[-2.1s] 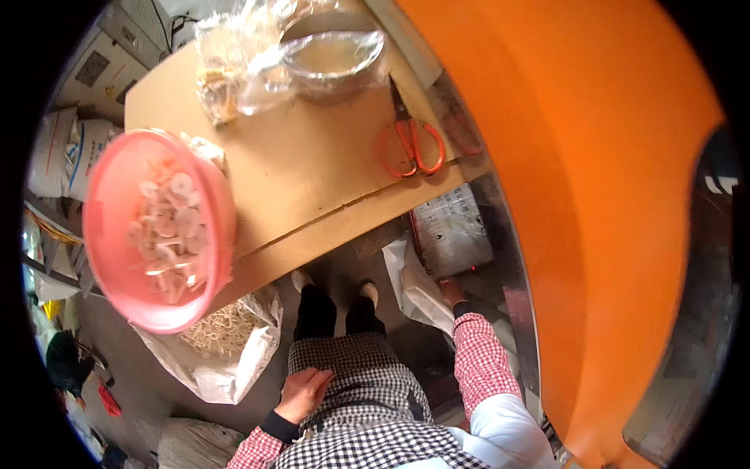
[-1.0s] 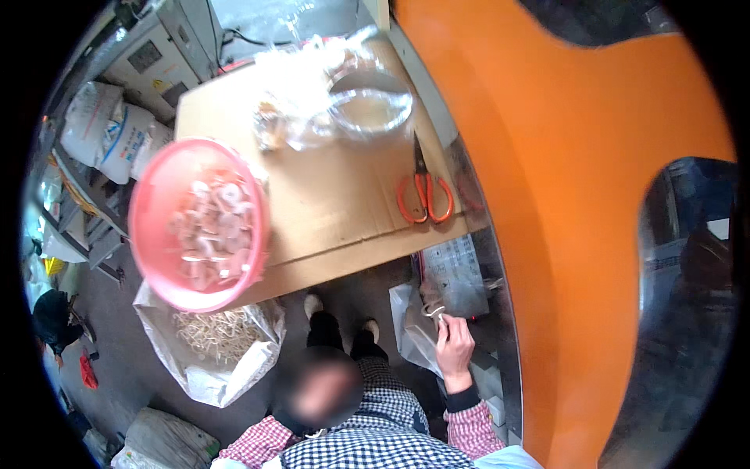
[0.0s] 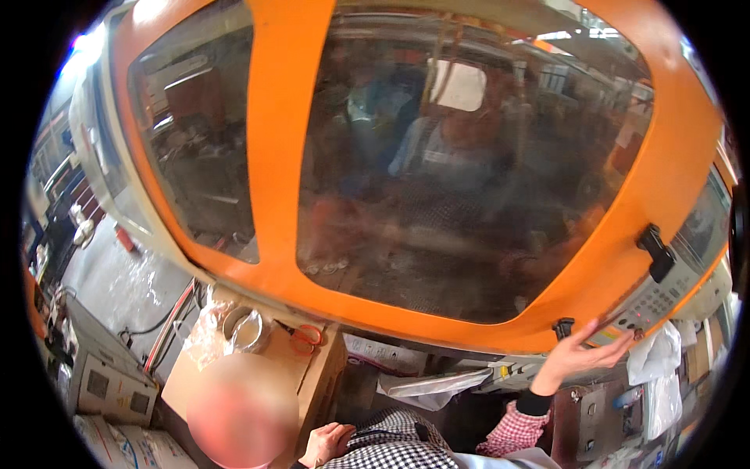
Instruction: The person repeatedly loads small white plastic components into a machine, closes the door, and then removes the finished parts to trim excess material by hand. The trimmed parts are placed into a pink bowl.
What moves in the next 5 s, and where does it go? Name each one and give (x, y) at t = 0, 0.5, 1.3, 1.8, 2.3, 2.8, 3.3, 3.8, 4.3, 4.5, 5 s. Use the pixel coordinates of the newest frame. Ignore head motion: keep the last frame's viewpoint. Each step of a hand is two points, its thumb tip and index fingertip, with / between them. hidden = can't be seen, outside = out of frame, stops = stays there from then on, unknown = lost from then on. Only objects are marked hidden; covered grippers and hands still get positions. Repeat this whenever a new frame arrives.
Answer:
orange sliding machine door with window: (451, 176) (426, 166) (302, 159) (286, 201) (307, 128) stops
handful of small metal inserts: hidden hidden hidden hidden (456, 302) (450, 298) (432, 308) (425, 307) hidden hidden hidden
left hand: (356, 434)/(354, 430) (379, 387)/(380, 384) (386, 311)/(375, 296) (346, 302)/(314, 291) (439, 282)/(455, 291) (437, 282)/(454, 290) (428, 293)/(437, 298) (424, 296)/(430, 295) (433, 279)/(438, 278) (429, 282)/(435, 281) (424, 281)/(431, 281)
right hand: (593, 324)/(621, 326) (575, 329)/(574, 320) (460, 304)/(460, 296) (460, 303)/(459, 302) (460, 297)/(456, 291) (467, 291)/(465, 284) (461, 301)/(459, 298) (461, 283)/(462, 276) (432, 152)/(434, 149) (426, 148)/(432, 141) (423, 149)/(427, 142)

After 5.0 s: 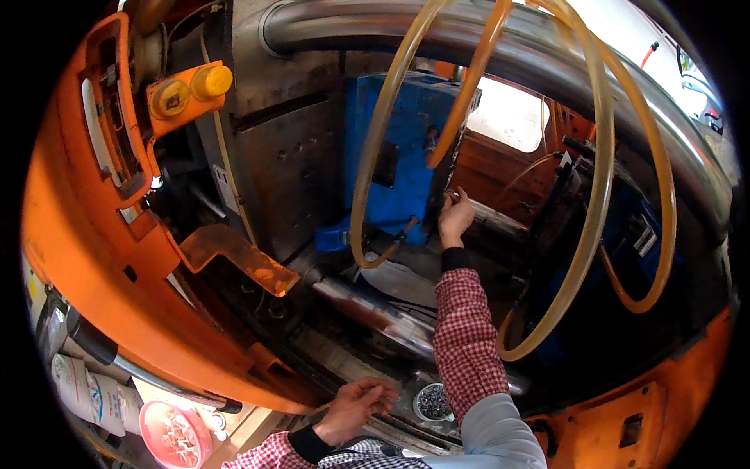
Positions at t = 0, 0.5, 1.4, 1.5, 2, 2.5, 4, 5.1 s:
left hand: (379, 386)/(390, 386) (371, 357)/(381, 369) (372, 360)/(382, 370) (372, 364)/(381, 375) (368, 372)/(377, 383) (373, 376)/(380, 380) (378, 378)/(394, 373) (371, 358)/(391, 371)
right hand: (450, 199)/(458, 189) (397, 324)/(398, 313) (459, 230)/(456, 228) (466, 204)/(462, 202) (459, 178)/(459, 180) (454, 184)/(455, 180) (469, 159)/(471, 159) (384, 363)/(384, 353)

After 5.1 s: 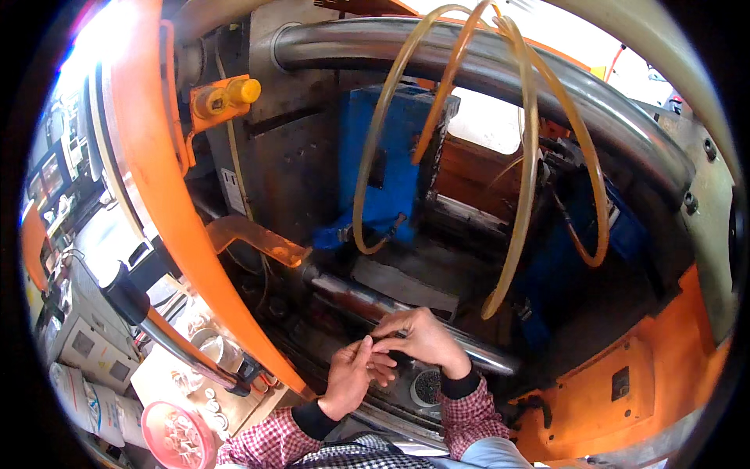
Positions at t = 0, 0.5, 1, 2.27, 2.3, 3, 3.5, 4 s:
white molded plastic parts on runner: (213, 407) (213, 407) (213, 407) (213, 407) (213, 407) (213, 407) (213, 407) (203, 418)
orange sliding machine door with window: (152, 211) (152, 211) (152, 211) (203, 164) (225, 176) (395, 303) (342, 344) (322, 331)
left hand: (366, 339)/(386, 350) (364, 349)/(388, 357) (362, 370)/(381, 377) (276, 402)/(278, 399) (288, 414)/(291, 411) outside outside outside
right hand: (378, 340)/(377, 332) (442, 205)/(442, 203) (442, 140)/(443, 140) (368, 443)/(379, 448) (367, 450)/(377, 454) (359, 459)/(366, 457) (304, 451)/(306, 443) (217, 406)/(218, 402)

